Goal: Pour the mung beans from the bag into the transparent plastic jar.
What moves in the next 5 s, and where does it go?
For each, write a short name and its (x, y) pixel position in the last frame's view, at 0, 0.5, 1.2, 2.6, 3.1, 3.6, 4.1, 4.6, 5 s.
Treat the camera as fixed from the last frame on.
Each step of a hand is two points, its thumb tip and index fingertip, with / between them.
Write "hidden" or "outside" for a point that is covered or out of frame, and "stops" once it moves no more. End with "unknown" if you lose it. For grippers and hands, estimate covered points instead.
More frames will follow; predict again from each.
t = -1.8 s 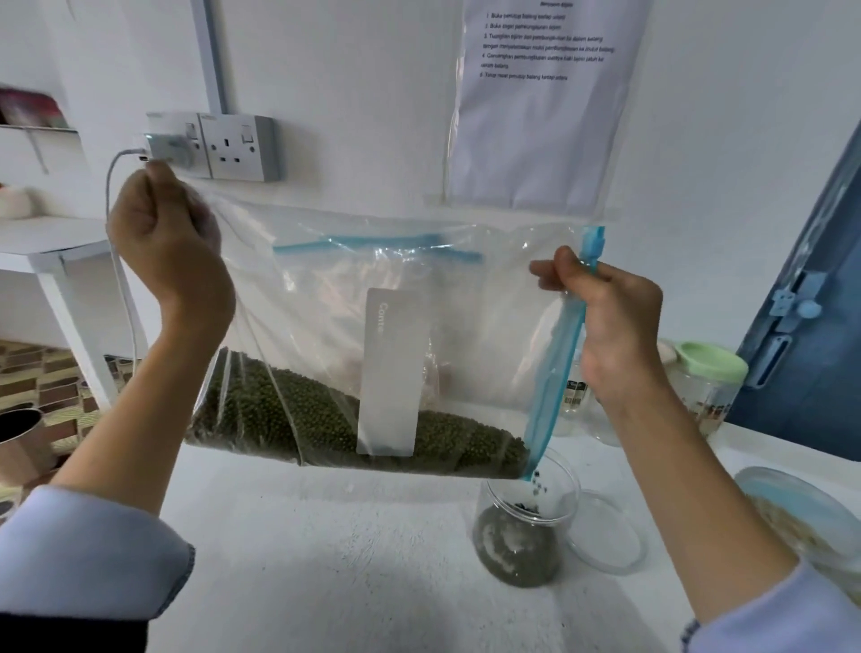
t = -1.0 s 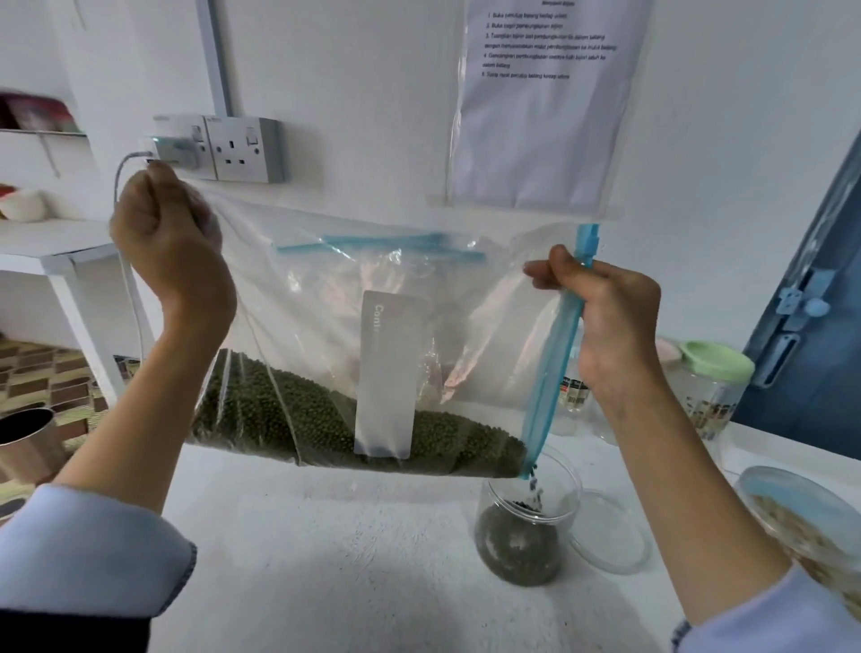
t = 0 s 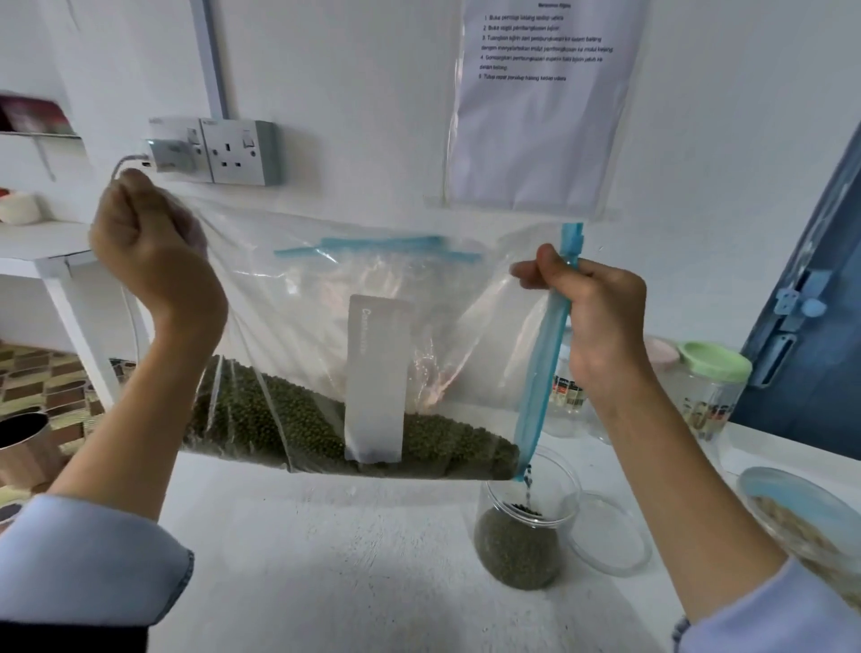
left hand: (138, 172)/(174, 217) (144, 172)/(183, 225) (153, 170)/(186, 221) (107, 145)/(153, 208) (95, 140)/(146, 201) (99, 141)/(149, 202) (101, 135)/(154, 198) (90, 146)/(143, 205) (97, 151)/(143, 206)
right hand: (536, 250)/(524, 264) (532, 255)/(520, 270) (539, 258)/(528, 274) (532, 259)/(525, 273) (546, 245)/(537, 260) (545, 242)/(539, 255) (541, 244)/(535, 256) (547, 245)/(540, 260) (550, 250)/(543, 270)

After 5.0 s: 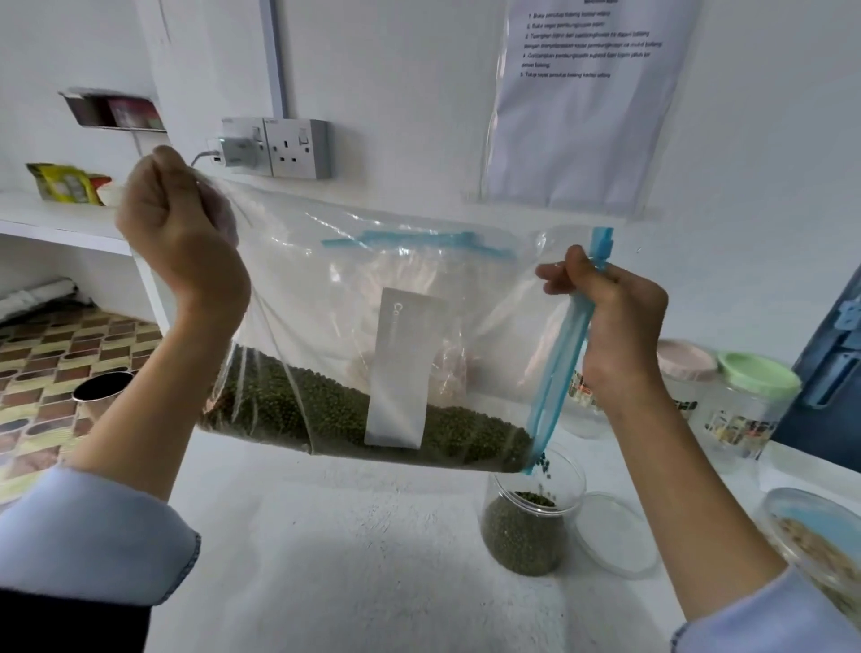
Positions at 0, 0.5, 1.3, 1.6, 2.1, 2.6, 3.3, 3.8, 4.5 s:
left hand: (175, 154)/(206, 200) (169, 157)/(209, 202) (177, 152)/(215, 203) (182, 163)/(215, 203) (178, 168)/(212, 208) (177, 165)/(214, 206) (192, 182)/(231, 221) (188, 186)/(228, 224) (185, 187)/(222, 225)
right hand: (564, 249)/(552, 268) (553, 254)/(546, 269) (546, 252)/(537, 268) (564, 249)/(556, 261) (539, 248)/(532, 260) (547, 243)/(538, 259) (563, 250)/(548, 264) (555, 252)/(543, 266) (559, 257)/(543, 274)

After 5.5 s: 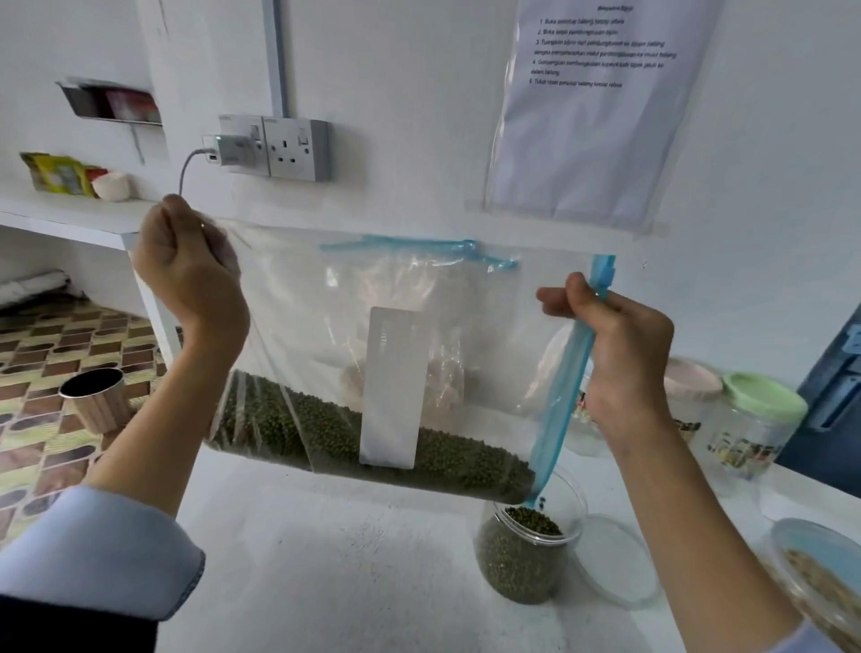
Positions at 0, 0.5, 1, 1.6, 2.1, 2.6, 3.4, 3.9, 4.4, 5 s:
left hand: (183, 201)/(215, 237) (183, 197)/(216, 233) (182, 200)/(215, 233) (182, 192)/(214, 232) (180, 194)/(211, 234) (182, 192)/(217, 232) (176, 177)/(208, 225) (180, 171)/(210, 222) (185, 177)/(215, 224) (176, 172)/(210, 227)
right hand: (569, 275)/(552, 290) (560, 279)/(544, 293) (568, 278)/(552, 290) (558, 274)/(544, 288) (556, 273)/(541, 288) (546, 273)/(532, 289) (545, 269)/(532, 283) (551, 267)/(541, 281) (563, 269)/(550, 284) (569, 273)/(554, 293)

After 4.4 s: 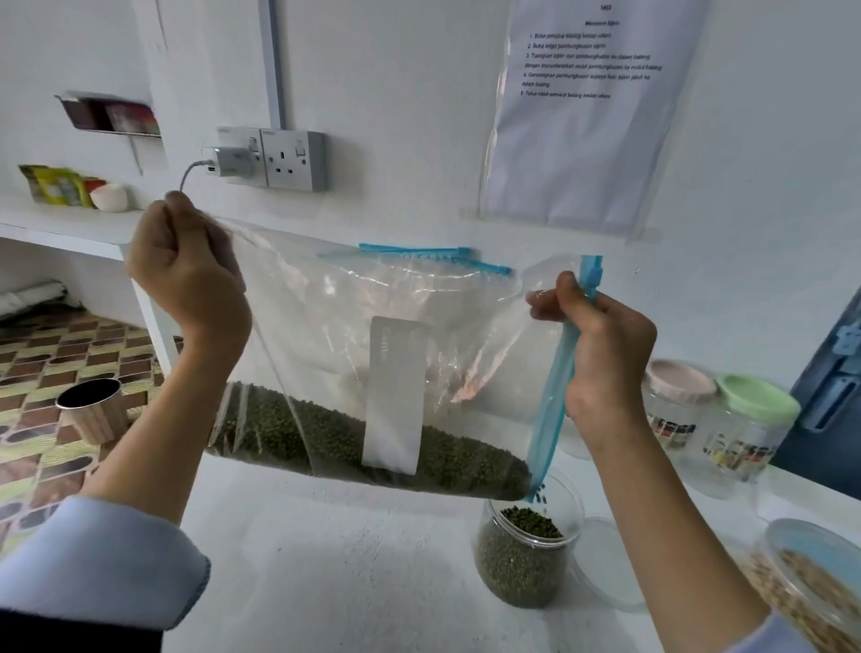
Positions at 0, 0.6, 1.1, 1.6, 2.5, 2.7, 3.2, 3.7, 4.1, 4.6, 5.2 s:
left hand: (186, 190)/(215, 235) (177, 186)/(210, 238) (178, 184)/(207, 235) (193, 185)/(216, 241) (198, 179)/(222, 232) (201, 180)/(225, 238) (222, 194)/(251, 245) (221, 182)/(238, 236) (191, 176)/(234, 227) (182, 182)/(220, 234) (203, 177)/(231, 234)
right hand: (554, 275)/(542, 290) (561, 279)/(546, 299) (565, 276)/(552, 293) (561, 281)/(548, 298) (560, 281)/(548, 298) (561, 283)/(548, 301) (553, 286)/(542, 305) (557, 283)/(546, 303) (573, 284)/(560, 302) (577, 286)/(562, 301) (564, 288)/(548, 306)

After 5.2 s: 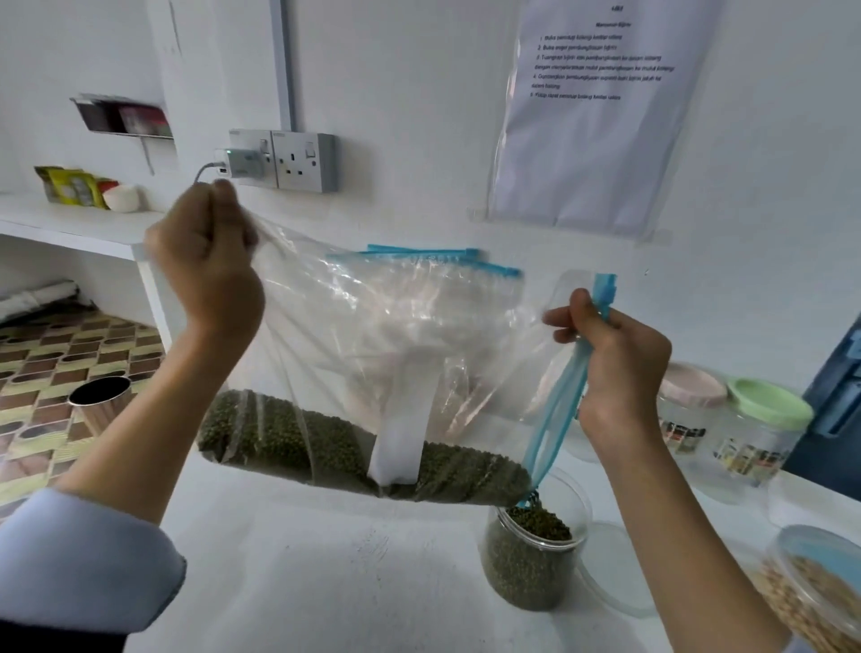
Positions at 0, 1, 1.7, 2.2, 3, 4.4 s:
left hand: (218, 179)/(245, 235) (212, 154)/(215, 233) (241, 170)/(246, 245) (216, 158)/(226, 238) (276, 164)/(272, 235) (226, 162)/(223, 237)
right hand: (574, 289)/(558, 308) (588, 287)/(570, 306) (571, 293)/(555, 314) (591, 291)/(573, 311) (559, 297)/(544, 319) (594, 296)/(575, 317)

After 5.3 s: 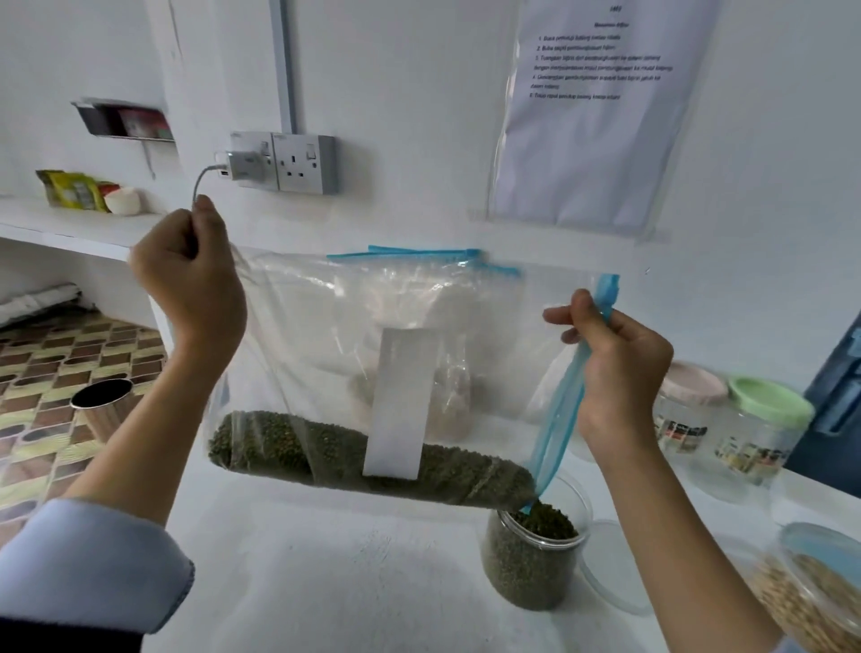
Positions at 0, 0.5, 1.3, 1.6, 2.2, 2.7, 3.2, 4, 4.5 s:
left hand: (209, 196)/(226, 266) (200, 190)/(220, 263) (223, 190)/(241, 263) (223, 187)/(234, 260) (216, 180)/(238, 253) (184, 169)/(199, 245) (208, 173)/(214, 250) (201, 161)/(222, 238) (187, 161)/(210, 241)
right hand: (572, 288)/(553, 308) (568, 279)/(551, 300) (567, 278)/(551, 297) (570, 283)/(558, 303) (571, 291)/(553, 309) (555, 277)/(540, 296) (568, 277)/(553, 295) (583, 285)/(565, 308) (563, 277)/(549, 292)

